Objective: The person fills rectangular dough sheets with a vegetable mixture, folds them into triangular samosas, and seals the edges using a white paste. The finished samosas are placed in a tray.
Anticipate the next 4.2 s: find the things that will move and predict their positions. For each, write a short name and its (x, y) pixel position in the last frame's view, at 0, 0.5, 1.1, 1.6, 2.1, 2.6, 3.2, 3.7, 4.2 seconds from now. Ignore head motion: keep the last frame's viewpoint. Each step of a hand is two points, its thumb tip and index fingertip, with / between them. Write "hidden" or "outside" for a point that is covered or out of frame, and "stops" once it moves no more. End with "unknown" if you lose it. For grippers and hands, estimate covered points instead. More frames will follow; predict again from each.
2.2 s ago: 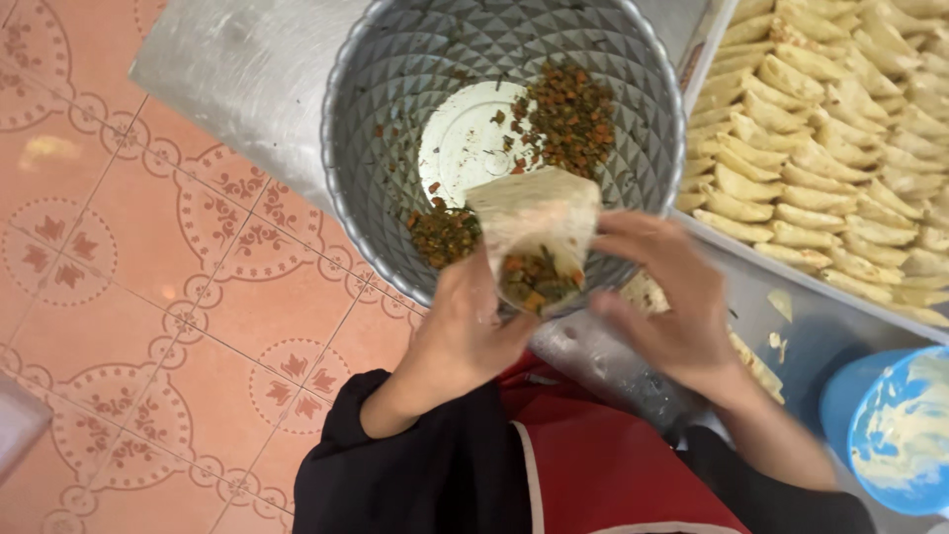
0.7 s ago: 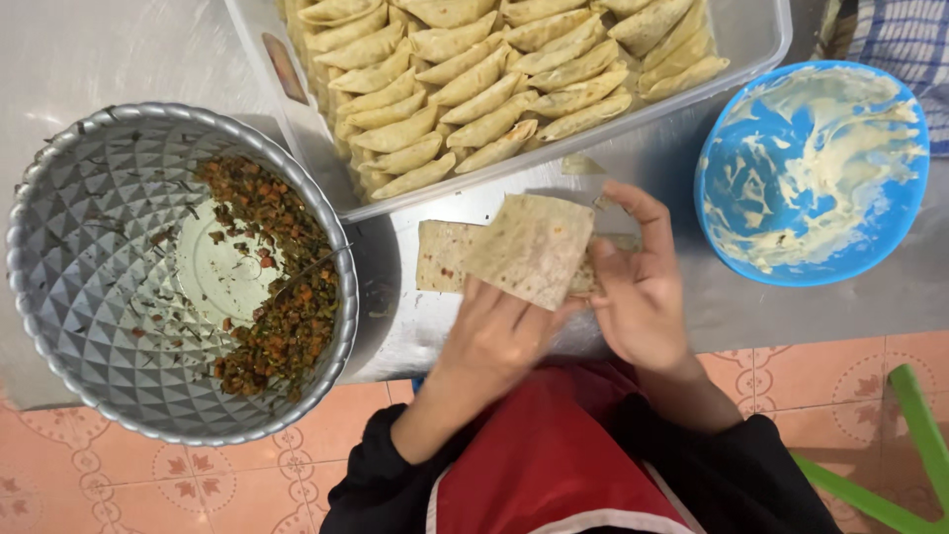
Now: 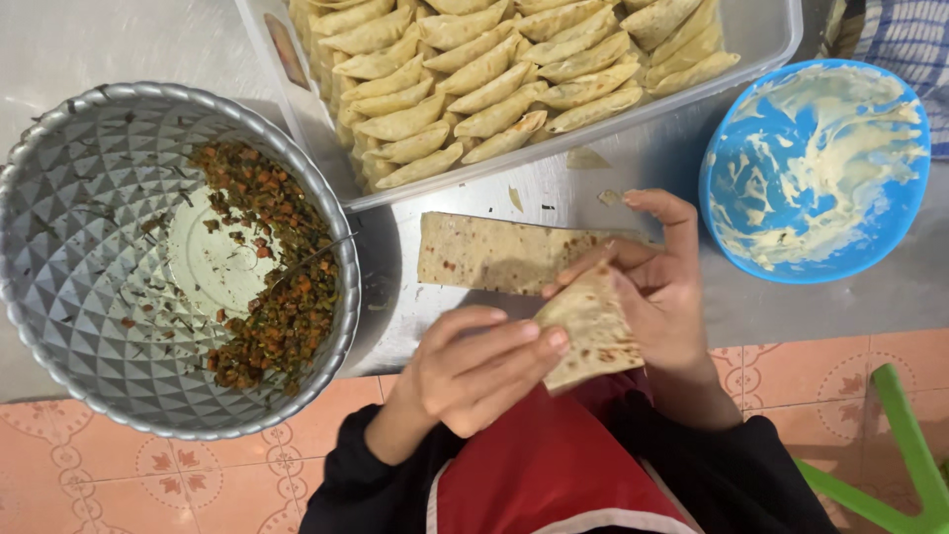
folded vegetable samosa: (590, 329) (608, 292) (596, 306) (612, 253) (644, 244) (625, 278) (622, 269) (619, 255) (653, 306)
left hand: (545, 350)/(549, 334) (578, 323)/(546, 304) (601, 339)/(614, 288) (620, 296)/(608, 227) (659, 293)/(654, 211) (627, 327)/(626, 243) (632, 319)/(630, 245) (634, 307)/(619, 209) (632, 320)/(653, 272)
right hand: (593, 288)/(624, 212) (609, 321)/(672, 242) (742, 249)/(775, 203) (897, 185)/(904, 177) (866, 252)/(728, 253) (816, 149)/(708, 179) (748, 297)/(684, 272) (784, 334)/(758, 297) (681, 298)/(741, 244)

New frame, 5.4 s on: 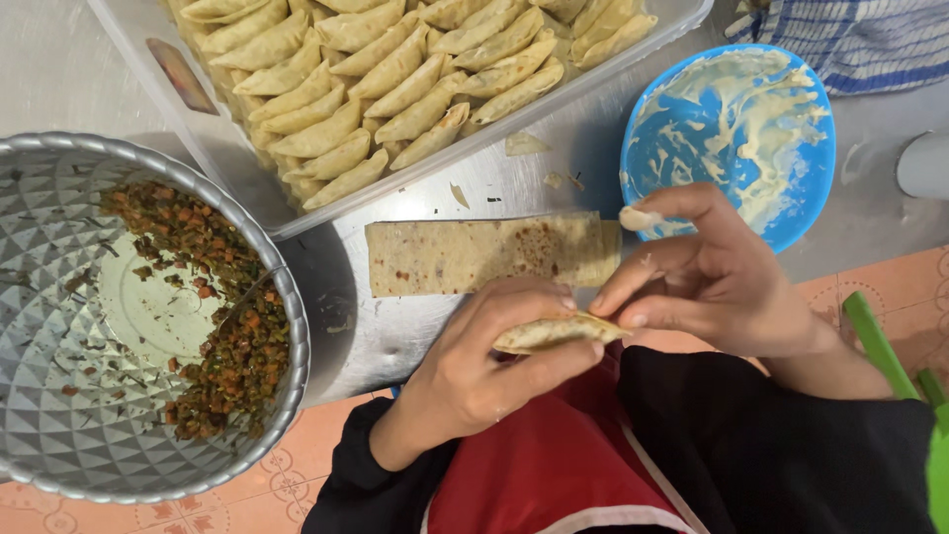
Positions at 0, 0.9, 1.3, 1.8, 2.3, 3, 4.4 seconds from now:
folded vegetable samosa: (558, 332) (531, 313) (531, 321) (515, 301) (520, 315) (658, 2) hidden
dough sheet samosa wrapper: (486, 254) (486, 254) (486, 254) (486, 254) (486, 254) (486, 254) (598, 321)
left hand: (580, 369)/(591, 345) (555, 332)/(492, 268) (523, 311)/(497, 305) (524, 332)/(522, 343) (549, 308)/(491, 283) (467, 281)/(458, 272) (579, 353)/(577, 299)
right hand: (635, 314)/(637, 210) (590, 336)/(642, 255) (616, 327)/(600, 324) (593, 307)/(559, 296) (577, 305)/(607, 240) outside (641, 296)/(715, 264)

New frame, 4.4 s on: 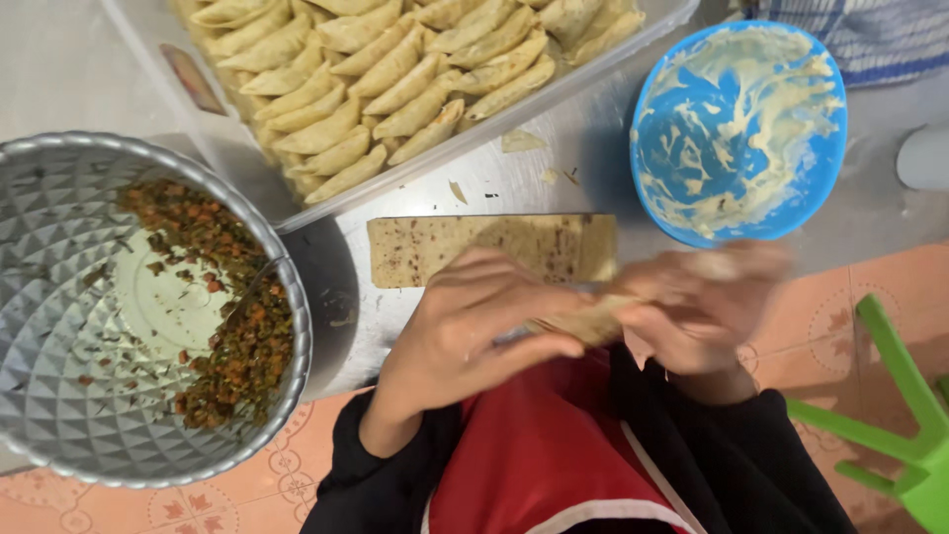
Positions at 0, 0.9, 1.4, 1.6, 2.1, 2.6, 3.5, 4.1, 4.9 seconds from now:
dough sheet samosa wrapper: (586, 317) (529, 199) (496, 276) (486, 282) (380, 443) (227, 529) (49, 498) (84, 422) (184, 402)
metal spoon: (246, 292) (246, 292) (246, 292) (246, 292) (246, 292) (246, 292) (195, 356) (34, 467) outside
left hand: (567, 347)/(566, 295) (494, 273)/(485, 219) (474, 297)/(470, 276) (466, 341)/(452, 314) (420, 457)/(412, 423) (373, 509)/(360, 431) (140, 454)/(89, 458) (210, 409)/(155, 402) (160, 480)/(136, 452)
right hand: (628, 295)/(695, 262) (566, 220)/(659, 142) (560, 251)/(580, 183) (549, 286)/(555, 179) (501, 320)/(529, 268) (279, 330)/(216, 321) (235, 306)/(209, 302) (240, 348)/(217, 357) (274, 371)/(246, 280)

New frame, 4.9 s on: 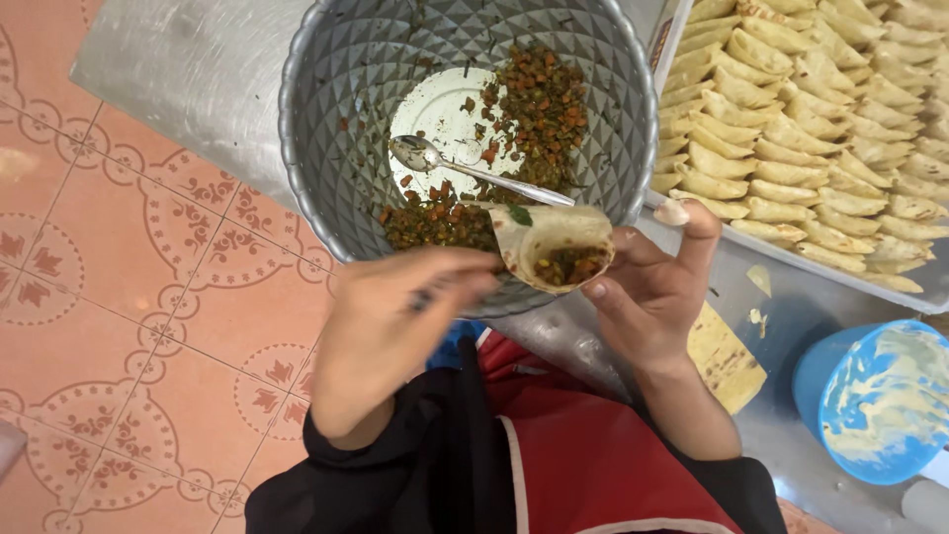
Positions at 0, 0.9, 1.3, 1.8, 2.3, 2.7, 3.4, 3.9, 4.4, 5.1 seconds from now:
dough sheet samosa wrapper: (555, 246) (557, 231) (550, 227) (542, 218) (544, 224) (586, 319) (749, 335) (733, 334) (746, 326) (740, 333)
left hand: (497, 281)/(501, 245) (505, 272)/(483, 239) (541, 282)/(554, 246) (542, 282)/(544, 251) (540, 271)/(543, 240) (559, 338)/(562, 320) (710, 351)/(711, 338) (734, 363)/(761, 328) (750, 364)/(774, 301) (737, 367)/(762, 298)
right hand: (596, 283)/(671, 219) (579, 257)/(664, 186) (589, 258)/(647, 180) (578, 277)/(641, 163) (571, 271)/(655, 176) (641, 282)/(678, 207) (733, 355)/(855, 332) (805, 358)/(871, 347) (826, 334)/(800, 324) (837, 319)/(808, 309)

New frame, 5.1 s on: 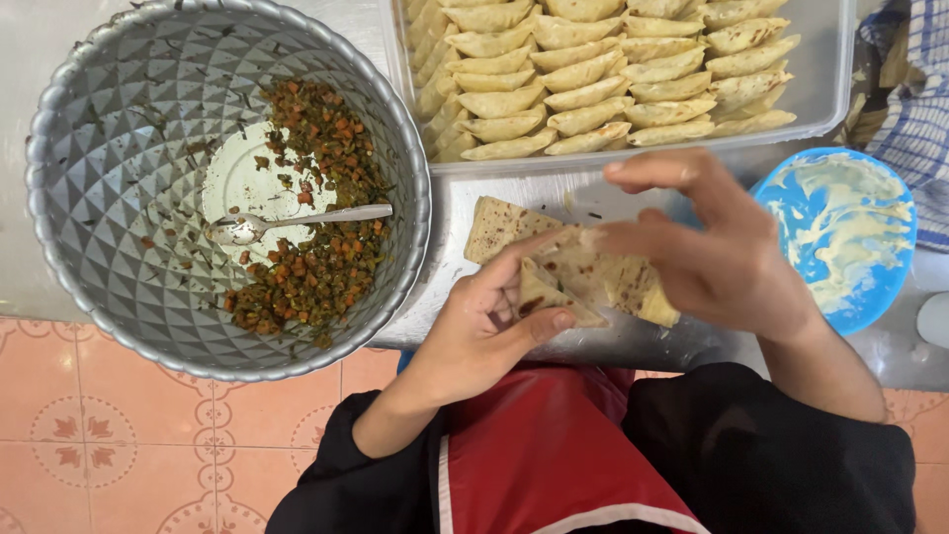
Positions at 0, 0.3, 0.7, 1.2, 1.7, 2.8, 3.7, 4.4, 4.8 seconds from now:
dough sheet samosa wrapper: (560, 282) (548, 276) (567, 253) (574, 290) (562, 291) (699, 192) hidden hidden hidden
dough sheet samosa wrapper: (512, 230) (512, 230) (512, 230) (512, 230) (512, 230) (512, 230) (588, 245) (658, 320) (736, 243)
left hand: (568, 319)/(570, 234) (553, 306)/(556, 230) (577, 282)/(555, 214) (582, 330)/(574, 242) (574, 329)/(572, 250) (574, 266)/(582, 254) (488, 229)/(493, 210) (636, 313)/(637, 272) (669, 284)/(687, 266)
right hand: (643, 221)/(594, 235) (643, 252)/(588, 271) (578, 317)/(563, 306) (658, 245)/(604, 262) (638, 289)/(667, 236) (722, 213)/(751, 170) (748, 175)/(774, 138) (651, 335)/(701, 267) (689, 241)/(787, 197)

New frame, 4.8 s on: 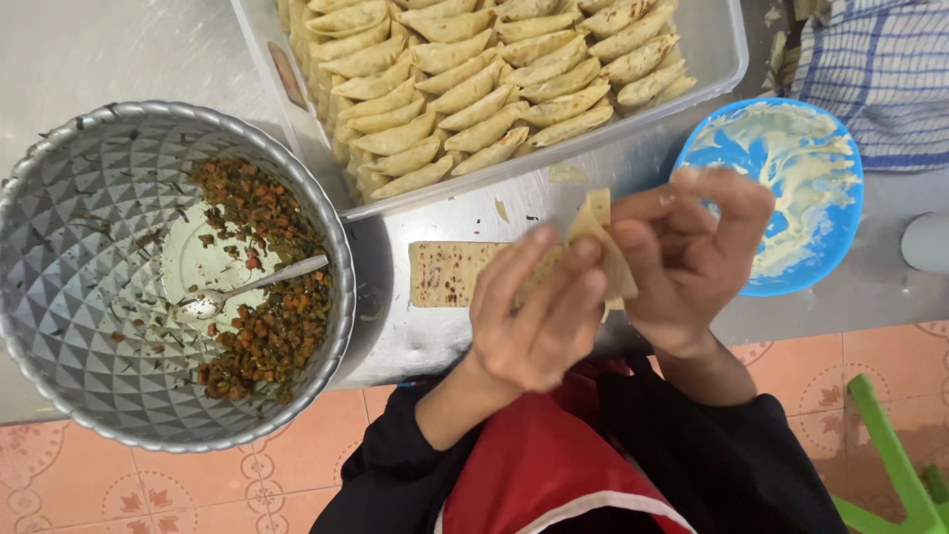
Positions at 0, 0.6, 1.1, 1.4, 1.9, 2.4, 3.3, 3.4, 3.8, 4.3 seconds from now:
dough sheet samosa wrapper: (593, 249) (601, 236) (603, 250) (595, 289) (562, 270) (551, 277) (542, 374) (543, 375) (117, 481) outside
metal spoon: (252, 285) (252, 285) (252, 285) (252, 285) (252, 285) (252, 285) (252, 285) (252, 285) (252, 285) (203, 304)
left hand: (589, 283)/(581, 270) (541, 272)/(549, 235) (558, 297)/(558, 239) (535, 280)/(548, 250) (517, 296)/(534, 276) (509, 300)/(520, 265) (544, 417)/(573, 372) (542, 435)/(579, 388) (251, 503)/(268, 396) (146, 406)/(109, 407)
right hand: (609, 233)/(690, 174) (637, 222)/(709, 170) (641, 244)/(720, 223) (625, 306)/(661, 308) (571, 293)/(577, 214) (595, 273)/(666, 257) (559, 351)/(517, 299) (594, 353)/(528, 287) (515, 235)/(488, 160) (220, 271)/(174, 284)

